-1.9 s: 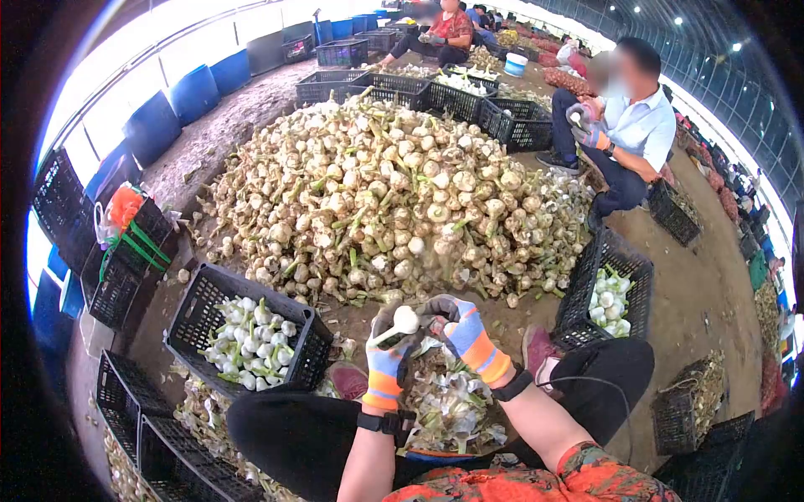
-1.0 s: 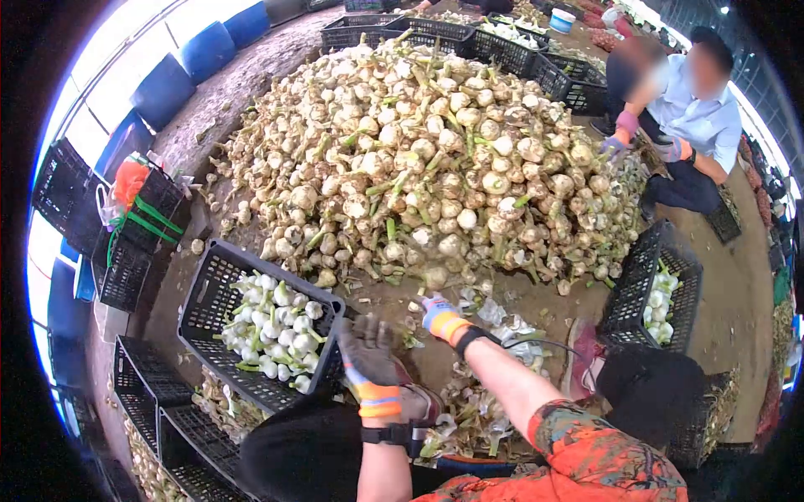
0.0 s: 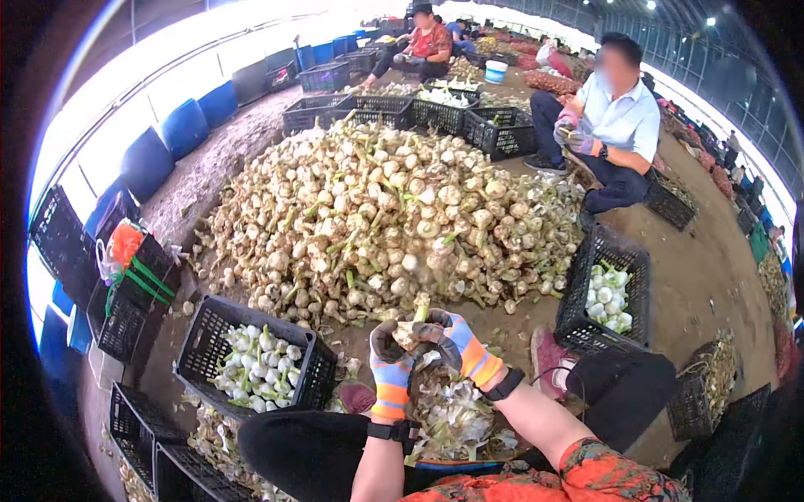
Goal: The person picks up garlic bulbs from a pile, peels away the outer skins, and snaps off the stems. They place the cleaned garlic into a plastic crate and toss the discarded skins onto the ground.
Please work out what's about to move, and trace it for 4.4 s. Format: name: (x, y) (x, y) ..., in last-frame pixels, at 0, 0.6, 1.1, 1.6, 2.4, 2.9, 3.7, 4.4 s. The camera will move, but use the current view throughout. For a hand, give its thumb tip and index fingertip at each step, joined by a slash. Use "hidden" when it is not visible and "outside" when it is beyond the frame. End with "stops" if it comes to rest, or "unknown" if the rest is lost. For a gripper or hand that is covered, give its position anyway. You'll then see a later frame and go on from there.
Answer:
garlic bulb: (408, 331) (429, 329) (430, 338) (442, 352) (435, 336) (335, 326) hidden hidden
garlic bulb: hidden hidden hidden hidden hidden hidden (406, 316) (432, 335)
left hand: (418, 346)/(392, 323) (429, 337)/(426, 324) (430, 341)/(431, 325) (444, 342)/(449, 327) (431, 342)/(421, 324) (318, 342)/(334, 319) (399, 332)/(384, 316) (433, 340)/(416, 309)
right hand: (420, 329)/(415, 319) (448, 336)/(444, 315) (456, 329)/(456, 316) (464, 351)/(464, 337) (457, 345)/(459, 323) (459, 358)/(463, 349) (424, 318)/(414, 312) (434, 329)/(431, 323)

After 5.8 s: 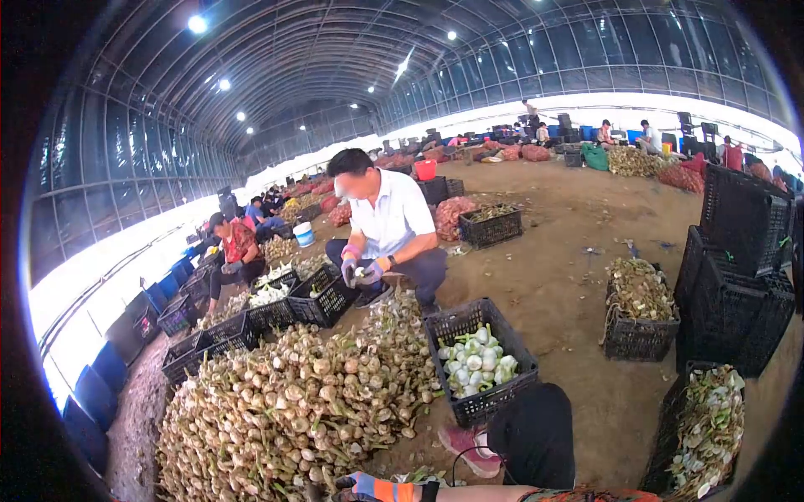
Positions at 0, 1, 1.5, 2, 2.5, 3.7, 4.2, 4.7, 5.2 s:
garlic bulb: hidden (323, 501) outside outside (321, 501) outside outside outside hidden
left hand: (343, 501)/(309, 483) outside/(314, 495) outside/(326, 498) outside/(338, 500) outside/(308, 496) outside/(303, 498) outside/(302, 499) outside outside
right hand: outside/(336, 495) (337, 496)/(338, 486) (367, 483)/(364, 475) outside/(346, 496) (337, 485)/(327, 482) (337, 491)/(334, 477) (328, 495)/(318, 494) (364, 486)/(361, 480) (357, 486)/(353, 482)

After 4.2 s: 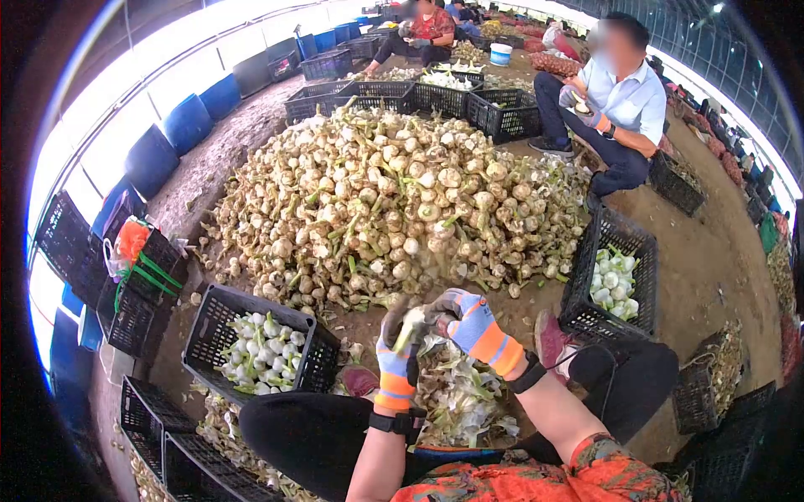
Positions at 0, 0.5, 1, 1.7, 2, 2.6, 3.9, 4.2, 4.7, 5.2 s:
garlic bulb: (413, 323) (370, 316) hidden hidden hidden hidden hidden hidden hidden hidden
garlic bulb: hidden hidden hidden (405, 315) (412, 322) (410, 321) (420, 329) (422, 332) (400, 313) (292, 311)
left hand: (417, 326)/(405, 305) (349, 322)/(356, 306) (361, 317)/(359, 311) (416, 325)/(393, 305) (424, 333)/(403, 312) (429, 335)/(398, 314) (435, 337)/(418, 304) (443, 344)/(424, 304) (395, 320)/(387, 302) (291, 324)/(305, 304)
right hand: (442, 318)/(433, 310) (454, 318)/(454, 310) (434, 310)/(432, 302) (416, 309)/(415, 301) (420, 315)/(416, 306) (424, 320)/(417, 308) (445, 324)/(433, 307) (440, 332)/(437, 311) (441, 293)/(445, 281) (427, 311)/(430, 302)

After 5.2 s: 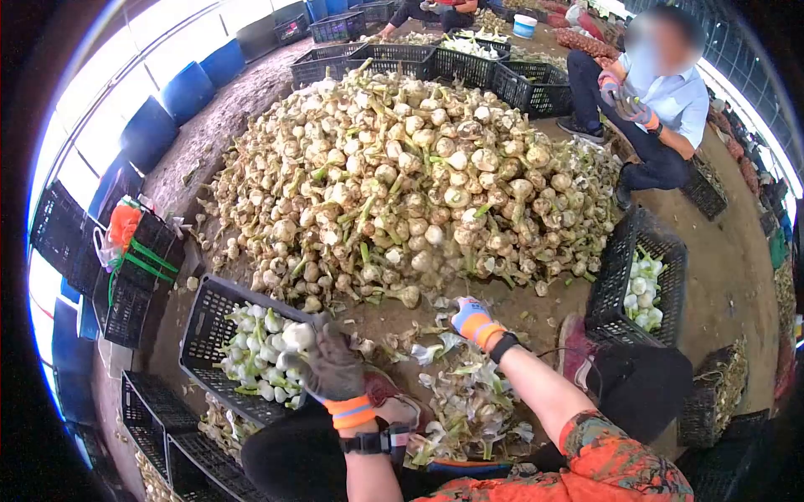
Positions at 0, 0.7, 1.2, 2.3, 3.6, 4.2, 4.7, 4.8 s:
garlic bulb: hidden (401, 315) (451, 340) (478, 348) (471, 352) (481, 350) (480, 342) (478, 339)
left hand: (298, 353)/(314, 325) (413, 330)/(382, 306) (474, 357)/(433, 328) (490, 360)/(465, 330) (454, 354)/(447, 335) (444, 343)/(461, 336) (443, 314)/(464, 328) (445, 315)/(463, 329)
right hand: (452, 315)/(455, 304) (422, 313)/(412, 308) (479, 341)/(470, 324) (521, 352)/(515, 329) (502, 375)/(505, 353) (502, 332)/(507, 325) (497, 337)/(489, 320) (484, 336)/(481, 326)

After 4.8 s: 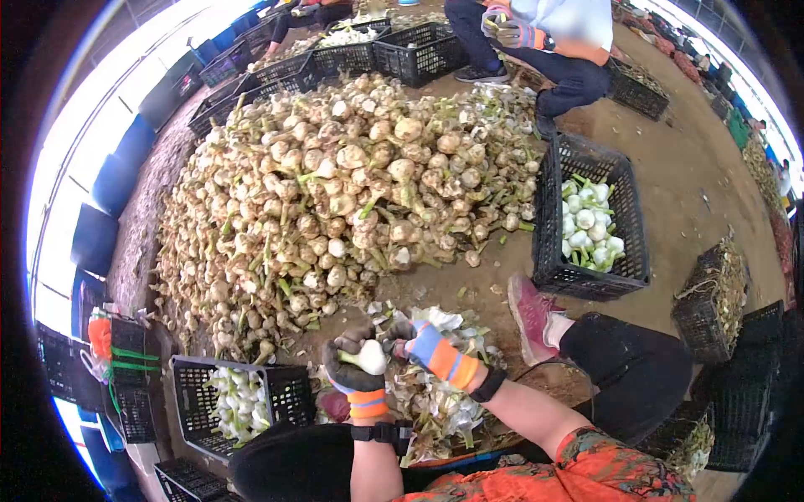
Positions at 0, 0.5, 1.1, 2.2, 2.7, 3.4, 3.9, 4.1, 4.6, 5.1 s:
garlic bulb: (371, 358) (434, 297) hidden hidden hidden hidden hidden hidden hidden hidden
garlic bulb: hidden hidden (417, 303) (350, 369) (357, 358) (369, 359) (361, 384) (358, 383) (336, 373) (210, 402)
left hand: (328, 344)/(349, 353) (368, 323)/(375, 303) (395, 326)/(391, 313) (365, 377)/(330, 362) (347, 387)/(330, 359) (368, 386)/(352, 352) (387, 394)/(352, 355) (378, 392)/(341, 354) (319, 386)/(313, 366) (235, 398)/(241, 370)
right hand: (391, 346)/(386, 336) (459, 282)/(438, 276) (428, 308)/(427, 289) (376, 378)/(365, 349) (402, 341)/(391, 319) (419, 324)/(408, 310) (387, 381)/(375, 365) (380, 382)/(376, 355) (412, 314)/(417, 289) (412, 290)/(408, 290)

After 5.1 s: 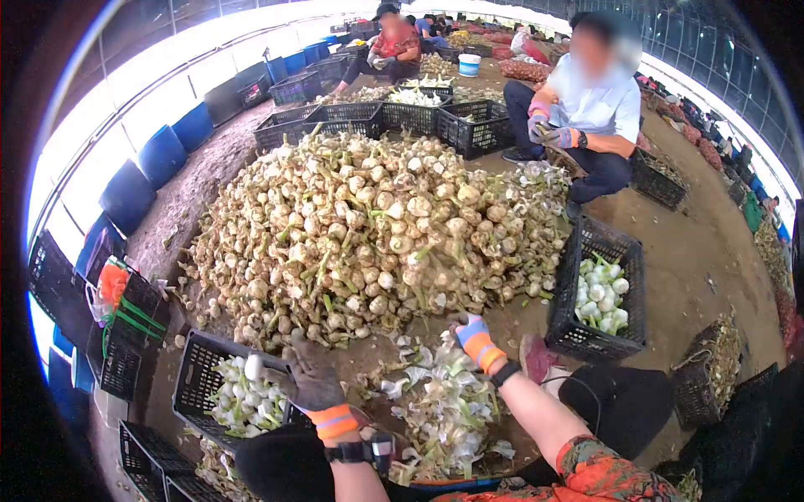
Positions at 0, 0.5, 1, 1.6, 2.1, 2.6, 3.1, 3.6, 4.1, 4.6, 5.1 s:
heap of garlic skins: (442, 408) (442, 408) (442, 408) (439, 428) (477, 449) (509, 440) hidden hidden hidden hidden hidden
left hand: (281, 369)/(296, 347) (373, 351)/(375, 342) (395, 380)/(391, 374) (330, 355)/(325, 351) (262, 392)/(246, 367) (352, 467)/(350, 461) (388, 407)/(383, 400) (382, 386)/(377, 376) (268, 344)/(247, 324) (389, 306)/(378, 299) (420, 302)/(411, 292)
right hand: (452, 322)/(448, 322) (387, 340)/(363, 353) (405, 376)/(378, 384) (428, 386)/(432, 366) (513, 449)/(509, 443) (498, 392)/(501, 380) (459, 299)/(451, 296) (466, 210)/(464, 203) (481, 199)/(475, 192) (440, 355)/(431, 340) (472, 396)/(470, 387)

